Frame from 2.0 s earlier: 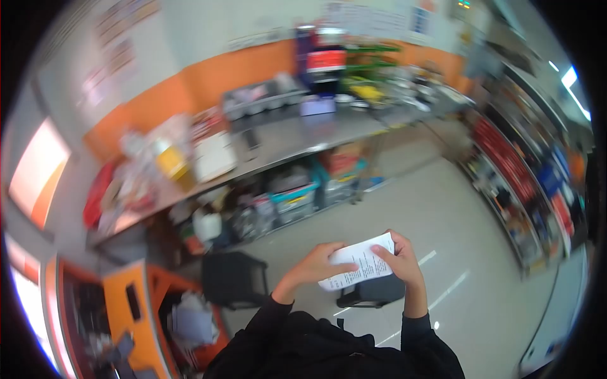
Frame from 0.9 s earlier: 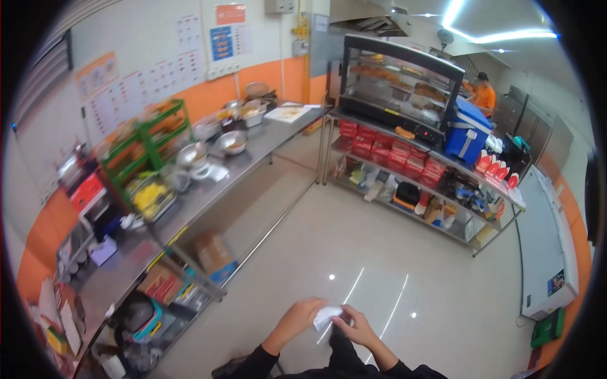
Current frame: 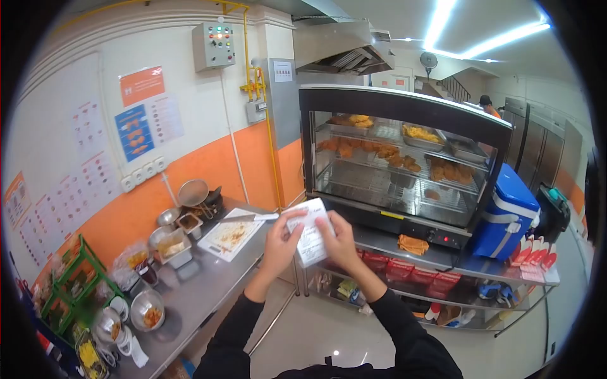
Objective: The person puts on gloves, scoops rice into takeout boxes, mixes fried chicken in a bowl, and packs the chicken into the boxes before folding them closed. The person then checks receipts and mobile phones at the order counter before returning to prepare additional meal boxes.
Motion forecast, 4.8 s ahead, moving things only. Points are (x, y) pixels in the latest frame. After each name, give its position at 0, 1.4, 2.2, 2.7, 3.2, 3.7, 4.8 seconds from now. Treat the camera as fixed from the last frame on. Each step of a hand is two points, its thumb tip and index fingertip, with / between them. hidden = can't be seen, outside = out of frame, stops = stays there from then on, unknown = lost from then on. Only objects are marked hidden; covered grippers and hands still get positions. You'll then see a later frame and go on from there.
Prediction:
white printed receipt: (309, 232) (333, 95) (340, 96) (341, 95) (344, 91) (330, 96) hidden
left hand: (304, 227)/(305, 214) (323, 97)/(328, 87) (329, 93)/(332, 90) (331, 91)/(333, 89) (333, 92)/(333, 89) (237, 210)/(236, 207) (128, 307)/(130, 301)
right hand: (318, 221)/(315, 223) (343, 90)/(338, 88) (361, 88)/(350, 82) (361, 88)/(352, 82) (367, 87)/(359, 81) (327, 184)/(328, 186) (164, 283)/(160, 283)

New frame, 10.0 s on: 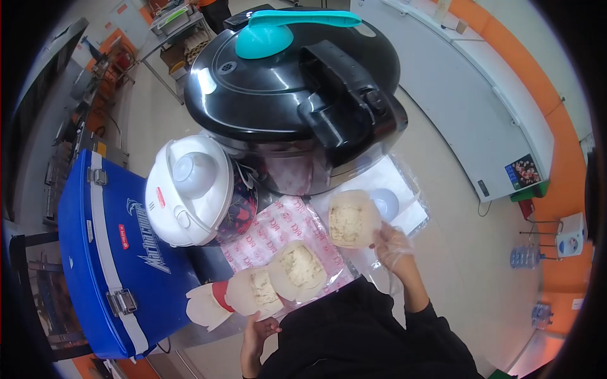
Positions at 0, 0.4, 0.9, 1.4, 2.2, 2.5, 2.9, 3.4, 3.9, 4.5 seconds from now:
red and white takeout box: (354, 219) (345, 238) (347, 232) (347, 232) (348, 231) (351, 231) (355, 229) hidden hidden (369, 224)
teal rice scoop: (272, 35) (272, 35) (272, 35) (265, 33) (350, 235) (352, 236) (348, 233) (296, 279) (290, 267) (252, 298)
left hand: (257, 312)/(274, 325) (291, 327)/(302, 325) (325, 315)/(325, 320) (363, 282)/(357, 276) (347, 262)/(353, 272) (349, 261)/(349, 268) (352, 265)/(353, 273) (296, 296)/(312, 293) (296, 293)/(311, 293) (279, 310)/(266, 310)
right hand: (372, 234)/(375, 221) (379, 235)/(377, 229) (402, 240)/(400, 237) (298, 36)/(274, 13) (380, 244)/(378, 223) (372, 242)/(368, 225) (365, 237)/(372, 223) (319, 273)/(304, 264) (316, 264)/(308, 251) (265, 293)/(263, 288)

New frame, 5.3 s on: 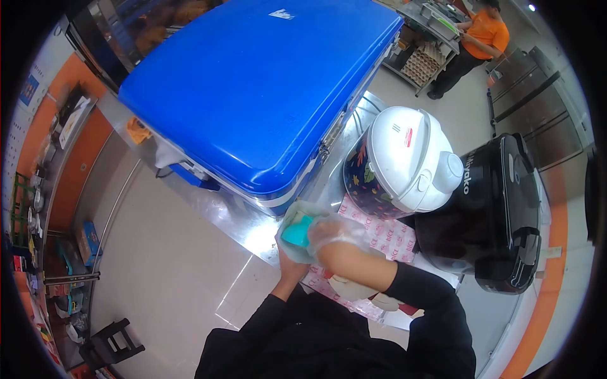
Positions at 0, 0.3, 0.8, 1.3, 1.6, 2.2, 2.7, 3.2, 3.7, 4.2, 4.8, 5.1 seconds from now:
red and white takeout box: (302, 232) (302, 228) (310, 231) (313, 229) (313, 229) (312, 237) (291, 275) (102, 327) (56, 290) (36, 233) (39, 186) (37, 183)
red and white takeout box: (353, 283) (353, 283) (353, 283) (353, 283) (353, 283) (354, 271) (356, 301) (129, 330) (60, 271) (37, 213) (43, 172) (41, 171)
red and white takeout box: (386, 300) (386, 300) (386, 300) (386, 300) (386, 300) (397, 286) (419, 303) (198, 318) (61, 230) (45, 170) (44, 158) (39, 161)
red and white takeout box: (410, 308) (410, 308) (410, 308) (410, 308) (410, 308) (435, 302) (460, 318) (213, 315) (54, 211) (47, 158) (45, 150) (38, 151)
teal rice scoop: (299, 231) (301, 225) (381, 221) (371, 236) (380, 238) (380, 238) (380, 238) (380, 238) hidden hidden hidden hidden
left hand: (316, 248)/(291, 226) (315, 243)/(300, 224) (324, 247)/(297, 223) (294, 268)/(267, 247) (347, 279)/(330, 243) (342, 255)/(333, 248) (336, 297)/(322, 281) (112, 332)/(114, 323) (55, 279)/(56, 277) (34, 220)/(36, 222) (40, 177)/(41, 180) (40, 172)/(38, 174)
right hand: (323, 247)/(325, 240) (322, 242)/(317, 221) (415, 239)/(413, 208) (406, 250)/(404, 233) (432, 299)/(443, 304) (414, 290)/(414, 292) (438, 306)/(438, 304) (200, 317)/(226, 301) (55, 221)/(65, 213) (43, 165)/(48, 161) (42, 152)/(46, 149) (38, 153)/(41, 149)

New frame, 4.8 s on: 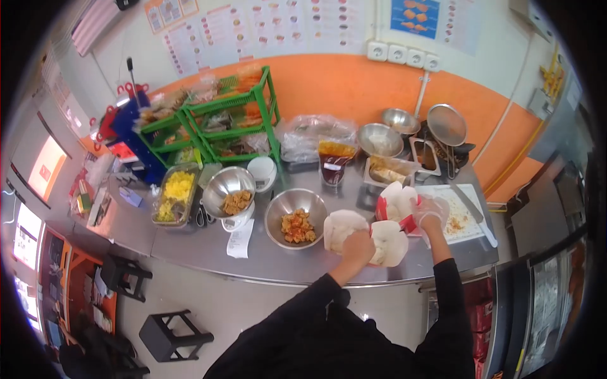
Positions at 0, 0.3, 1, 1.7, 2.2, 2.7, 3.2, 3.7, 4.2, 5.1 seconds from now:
red and white takeout box: (388, 244) (389, 240) (376, 238) stops
red and white takeout box: (425, 214) (422, 201) stops
sauced fried chicken pieces: (298, 226) (298, 226) (298, 226) (293, 219) (288, 212) (277, 213) (288, 220) (285, 216) (288, 212) (283, 216)
left hand: (371, 238)/(364, 238) (379, 229)/(368, 220) (262, 265)/(262, 265) (202, 311)/(199, 309) (214, 272)/(217, 270) (257, 244)/(259, 237) (272, 238)/(272, 225) (265, 229)/(269, 222) stops
right hand: (411, 199)/(416, 202) (411, 193)/(416, 191) (286, 233)/(308, 209) (293, 232)/(308, 217) (276, 220)/(290, 202) (278, 213)/(298, 195) (287, 219)/(295, 210) (286, 224)/(293, 212) (284, 220)/(293, 200) (282, 225)/(292, 207)

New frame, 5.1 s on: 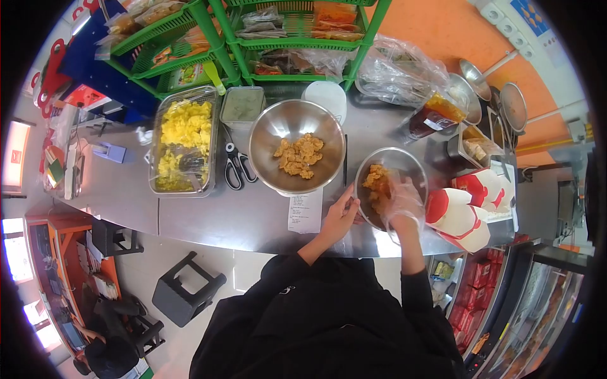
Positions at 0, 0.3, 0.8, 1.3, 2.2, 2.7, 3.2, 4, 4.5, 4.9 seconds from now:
left hand: (358, 202)/(354, 183) (359, 202)/(355, 183) (358, 201)/(354, 182) (360, 203)/(354, 184) (396, 249)/(382, 244) (366, 250)/(353, 249) (361, 202)/(355, 201) stops
right hand: (381, 202)/(394, 176) (377, 206)/(391, 183) (374, 197)/(386, 169) (382, 207)/(380, 186) (373, 199)/(393, 173) (371, 202)/(394, 171) (387, 200)/(396, 170) (376, 199)/(398, 171) (386, 208)/(395, 173) (370, 201)/(385, 171)

